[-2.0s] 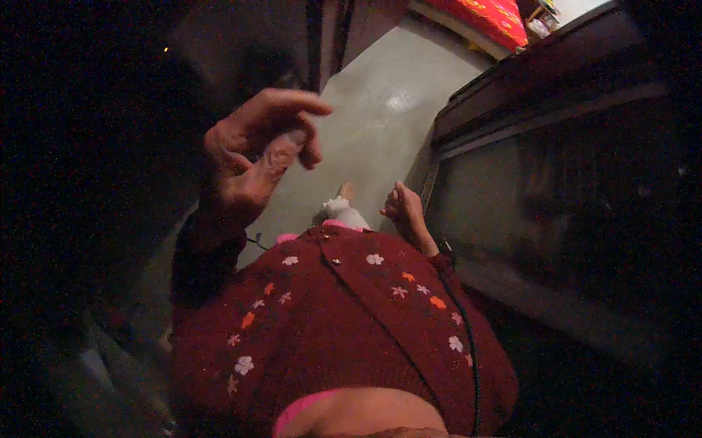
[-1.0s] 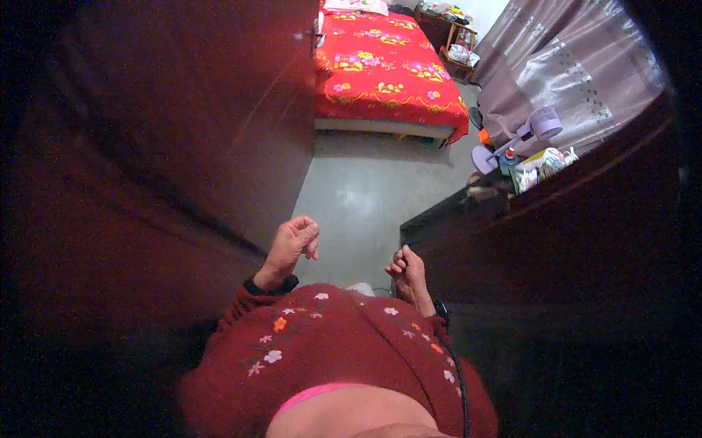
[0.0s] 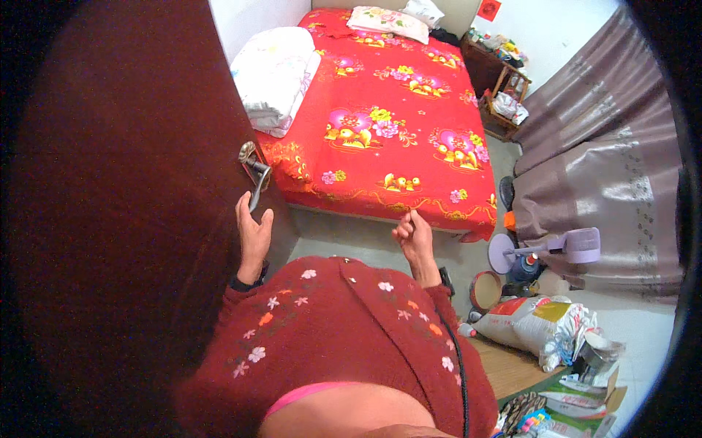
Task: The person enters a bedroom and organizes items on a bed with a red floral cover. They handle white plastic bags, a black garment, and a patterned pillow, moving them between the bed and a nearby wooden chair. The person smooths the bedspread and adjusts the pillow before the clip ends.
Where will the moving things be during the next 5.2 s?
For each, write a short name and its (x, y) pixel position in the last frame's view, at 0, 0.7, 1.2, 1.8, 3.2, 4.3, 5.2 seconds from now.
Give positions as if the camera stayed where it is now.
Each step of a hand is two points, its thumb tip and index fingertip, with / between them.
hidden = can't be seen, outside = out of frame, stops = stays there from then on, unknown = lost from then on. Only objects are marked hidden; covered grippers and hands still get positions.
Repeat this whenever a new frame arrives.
dark red wooden door: (137, 186) (145, 281) (228, 406) outside outside outside outside
left hand: (267, 211)/(247, 193) (291, 233)/(278, 233) (371, 339)/(350, 354) (420, 392)/(413, 402) (437, 399)/(430, 399) (435, 403)/(431, 404) (357, 383)/(364, 384)
right hand: (415, 210)/(409, 221) (340, 153)/(347, 158) (288, 248)/(275, 252) (374, 403)/(363, 399) outside outside (318, 434)/(310, 434)

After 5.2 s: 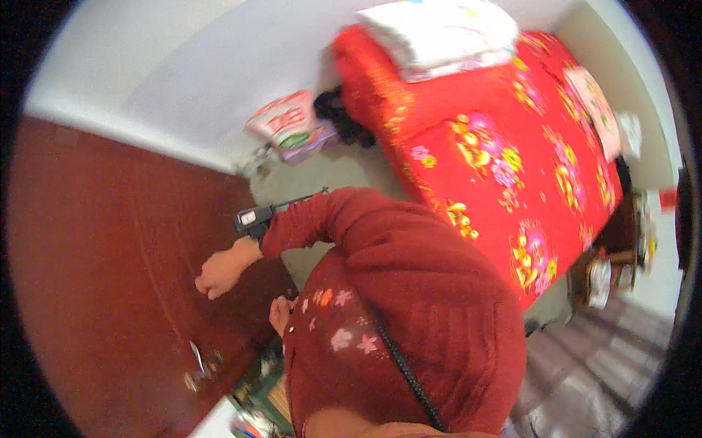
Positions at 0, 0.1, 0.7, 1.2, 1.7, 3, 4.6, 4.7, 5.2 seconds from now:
left hand: (282, 296)/(286, 302) (287, 264)/(289, 273) (385, 190)/(376, 194) (438, 299)/(433, 299) (467, 367)/(459, 364) (532, 373)/(530, 370) (617, 207)/(615, 209) (609, 205)/(608, 203) (605, 196)/(605, 182)
right hand: (212, 294)/(209, 289) (223, 252)/(224, 246) (436, 210)/(430, 224) (432, 311)/(422, 309) (446, 363)/(439, 358) (526, 374)/(522, 374) (629, 208)/(628, 206) (622, 195)/(622, 192) (607, 175)/(609, 166)

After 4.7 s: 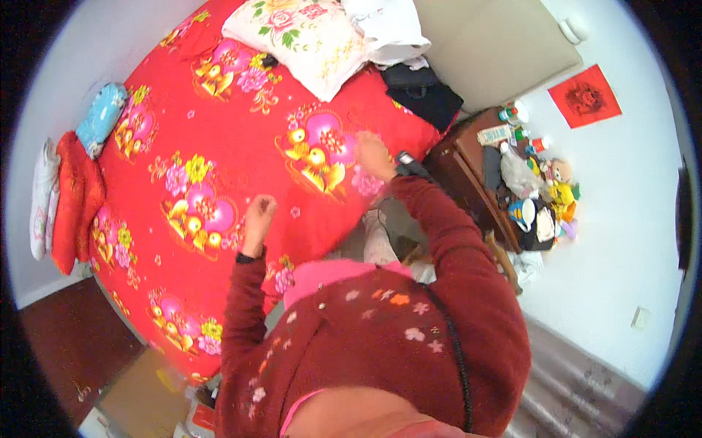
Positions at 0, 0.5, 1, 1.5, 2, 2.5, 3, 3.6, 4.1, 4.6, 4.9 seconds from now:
white plastic bag with pink square logo: (386, 27) (386, 27) (386, 27) (399, 23) (392, 132) (394, 227) (402, 256) (381, 295) (349, 282) (350, 293) (354, 297)
left hand: (274, 204)/(272, 201) (352, 160)/(340, 136) (357, 161)/(352, 136) (344, 133)/(333, 124) (346, 130)/(311, 109) (347, 190)/(340, 176) (355, 217)/(348, 209) (338, 244)/(333, 247) (325, 261)/(325, 259) (333, 283)/(331, 282) (333, 287)/(331, 292)
right hand: (354, 148)/(355, 141) (346, 119)/(342, 101) (384, 80)/(384, 80) (398, 57)/(401, 65) (405, 164)/(405, 172) (429, 231)/(430, 237) (439, 245)/(438, 239) (405, 306)/(414, 295) (431, 307)/(440, 303) (445, 290)/(450, 283) (433, 285)/(432, 286)

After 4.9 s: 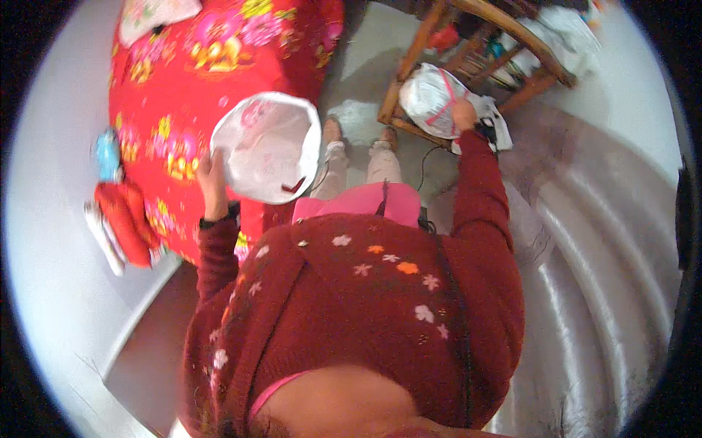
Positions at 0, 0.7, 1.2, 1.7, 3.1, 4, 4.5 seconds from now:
white plastic bag with pink square logo: (267, 148) (241, 138) hidden hidden (178, 186) (182, 194) (180, 192)
white bag with pink handles: (433, 101) (331, 143) (99, 243) (105, 229) (154, 116) (142, 129) (142, 129)
white plastic-wrapped bundle with printed text: hidden hidden hidden hidden (178, 91) (193, 81) (145, 76)
left hand: (219, 150)/(225, 155) (194, 160)/(201, 157) (171, 162)/(177, 156) (182, 159)/(188, 150) (173, 212)/(177, 210) (178, 218)/(182, 217) (175, 214)/(179, 211)
right hand: (451, 102)/(454, 105) (409, 106)/(400, 118) (67, 184)/(87, 187) (114, 182)/(129, 184) (196, 79)/(194, 63) (203, 79)/(204, 63) (142, 71)/(144, 62)

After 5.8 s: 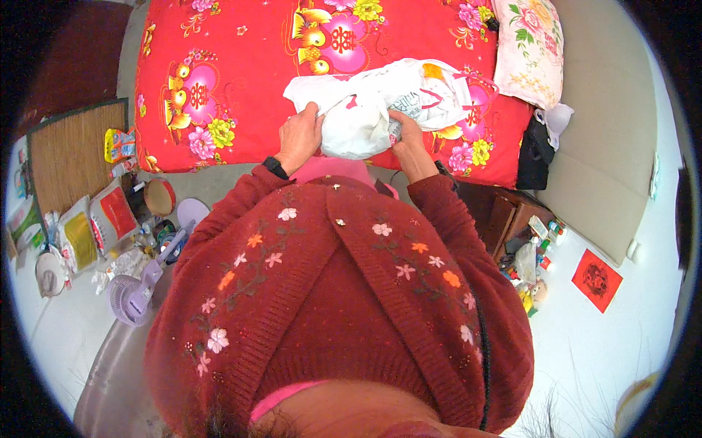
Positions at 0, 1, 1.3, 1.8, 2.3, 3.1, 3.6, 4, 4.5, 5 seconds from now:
white plastic bag with pink square logo: (324, 94) (338, 73) (335, 77) (342, 69) (345, 80) (350, 83) (344, 87) (340, 106) (340, 114) (337, 124)
white plastic-wrapped bundle with printed text: (362, 123) (365, 101) (378, 96) (376, 83) (382, 90) (350, 86) (341, 91) hidden hidden hidden
left hand: (321, 117)/(312, 113) (315, 115)/(314, 109) (336, 115)/(331, 117) (335, 110)/(334, 109) (343, 102)/(348, 100) (304, 91)/(302, 94) (281, 92)/(283, 83) (291, 141)/(286, 137) (296, 148)/(286, 150) (295, 167)/(285, 173)
right hand: (388, 112)/(386, 108) (395, 92)/(389, 86) (409, 87)/(397, 80) (404, 84)/(402, 73) (403, 94)/(394, 84) (398, 82)/(401, 78) (423, 96)/(426, 94) (378, 128)/(377, 106) (349, 150)/(347, 138) (341, 170)/(342, 163)

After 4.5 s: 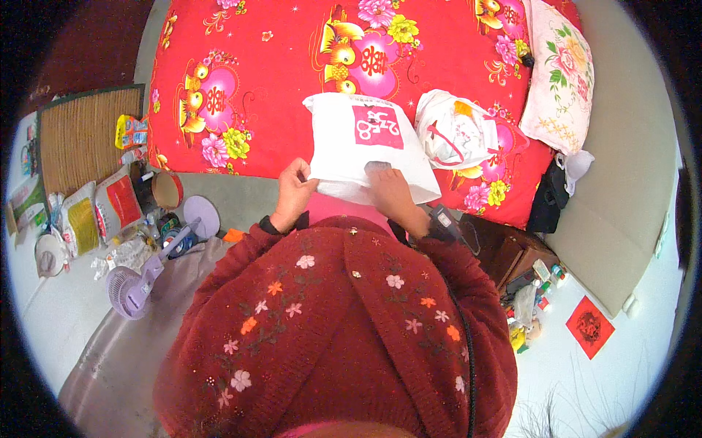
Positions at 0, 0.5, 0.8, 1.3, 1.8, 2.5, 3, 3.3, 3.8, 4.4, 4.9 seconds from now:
white plastic bag with pink square logo: (364, 148) (359, 154) (359, 150) (354, 152) (372, 127) (405, 88) (391, 95) (383, 95) (365, 122) (379, 126) (403, 145)
white bag with pink handles: (456, 130) (456, 130) (456, 130) (456, 130) (456, 130) (470, 139) (465, 136) (510, 159) (510, 159) (481, 150) (484, 174)
white plastic-wrapped bundle with printed text: hidden hidden hidden (361, 158) (375, 137) (395, 107) (386, 111) (380, 112) hidden hidden hidden
left hand: (314, 178)/(304, 181) (311, 195)/(300, 201) (311, 179)/(298, 185) (337, 184)/(337, 177) (336, 127)/(347, 130) (376, 129)/(372, 108) (364, 133)/(367, 127) (357, 136)/(360, 134) (357, 127)/(358, 130) (352, 117)/(359, 125) (392, 118)/(376, 138)
right hand: (369, 187)/(368, 173) (357, 204)/(360, 195) (357, 188)/(364, 175) (377, 122)/(375, 119) (386, 153)/(392, 136) (448, 142)/(454, 139) (470, 133)/(487, 129) (479, 110)/(505, 97) (361, 154)/(361, 145) (457, 138)/(455, 135) (471, 174)/(471, 174)

